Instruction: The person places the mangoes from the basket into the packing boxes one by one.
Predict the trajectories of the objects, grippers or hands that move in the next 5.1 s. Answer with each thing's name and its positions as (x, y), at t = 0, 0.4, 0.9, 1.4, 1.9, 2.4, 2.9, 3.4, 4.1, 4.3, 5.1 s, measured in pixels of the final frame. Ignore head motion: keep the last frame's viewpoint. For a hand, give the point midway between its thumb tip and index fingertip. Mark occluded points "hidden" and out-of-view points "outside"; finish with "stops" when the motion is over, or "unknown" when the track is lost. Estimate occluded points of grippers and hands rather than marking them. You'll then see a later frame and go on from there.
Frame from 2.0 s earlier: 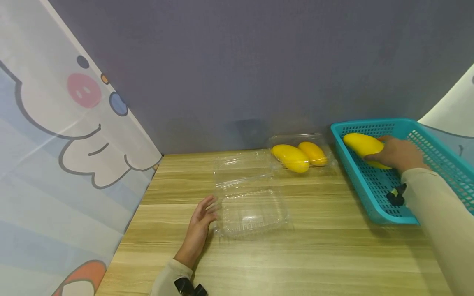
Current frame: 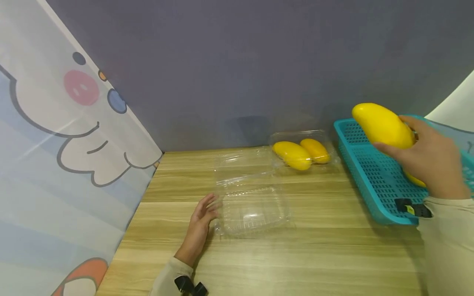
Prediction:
long yellow mango: (384, 127) (375, 129) (373, 131) (348, 141) (333, 149) (314, 159) (296, 172) (284, 184) (280, 190) (280, 191) (270, 198)
right hand: (398, 129) (386, 132) (384, 134) (358, 144) (342, 153) (323, 162) (308, 176) (293, 188) (288, 193) (289, 193) (273, 200)

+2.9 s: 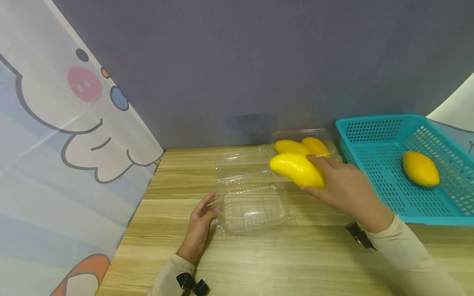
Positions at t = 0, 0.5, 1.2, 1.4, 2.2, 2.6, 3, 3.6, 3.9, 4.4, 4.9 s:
long yellow mango: (298, 170) (285, 182) (281, 188) (282, 189) (272, 196) (268, 200) (262, 201) (256, 200) (252, 202) (251, 204) (247, 204)
right hand: (309, 174) (295, 186) (290, 191) (290, 191) (275, 198) (270, 202) (267, 203) (260, 205) (258, 204) (260, 201) (254, 206)

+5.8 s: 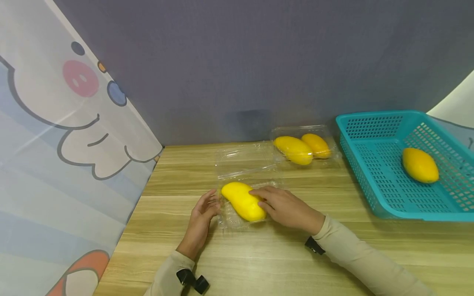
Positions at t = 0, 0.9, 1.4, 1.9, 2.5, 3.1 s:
right hand: (254, 202) (264, 188) (290, 167) (326, 145) (374, 127) (422, 120)

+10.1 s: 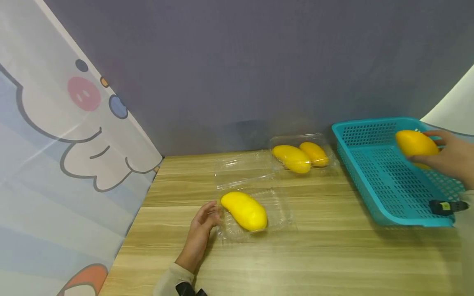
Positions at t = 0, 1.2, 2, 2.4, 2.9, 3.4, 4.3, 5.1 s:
short orange-yellow mango: (418, 149) (429, 144) (432, 141) (432, 139) (432, 140) (421, 141) (414, 144) (412, 145)
right hand: (431, 142) (444, 134) (448, 132) (447, 131) (446, 130) (433, 134) (424, 138) (423, 138)

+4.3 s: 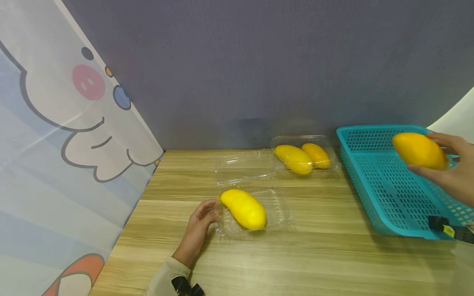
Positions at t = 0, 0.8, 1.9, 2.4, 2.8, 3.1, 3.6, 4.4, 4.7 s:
short orange-yellow mango: (421, 153) (419, 154) (417, 154) (413, 154) (409, 155) (403, 156) (394, 159) (389, 160) (386, 161)
right hand: (432, 147) (430, 148) (430, 147) (424, 150) (419, 153) (413, 154) (400, 156) (394, 159) (392, 160)

